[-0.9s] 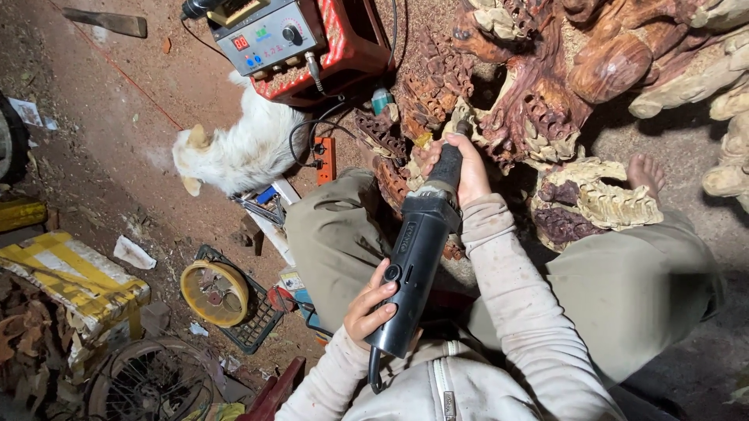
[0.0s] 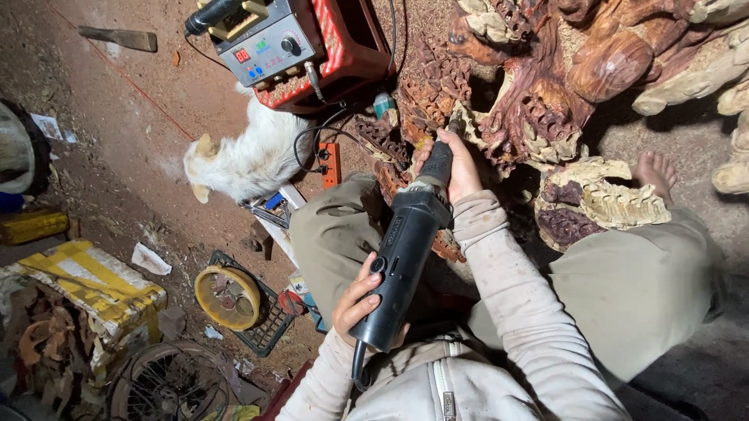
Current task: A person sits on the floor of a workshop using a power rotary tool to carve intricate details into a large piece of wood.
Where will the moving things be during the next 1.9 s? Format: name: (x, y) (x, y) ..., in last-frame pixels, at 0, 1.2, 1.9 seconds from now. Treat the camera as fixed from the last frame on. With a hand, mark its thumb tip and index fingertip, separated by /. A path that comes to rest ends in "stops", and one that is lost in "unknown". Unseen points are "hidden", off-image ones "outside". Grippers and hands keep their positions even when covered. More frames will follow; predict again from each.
left hand: (406, 323)/(378, 299) (392, 327)/(371, 305) (397, 332)/(376, 305)

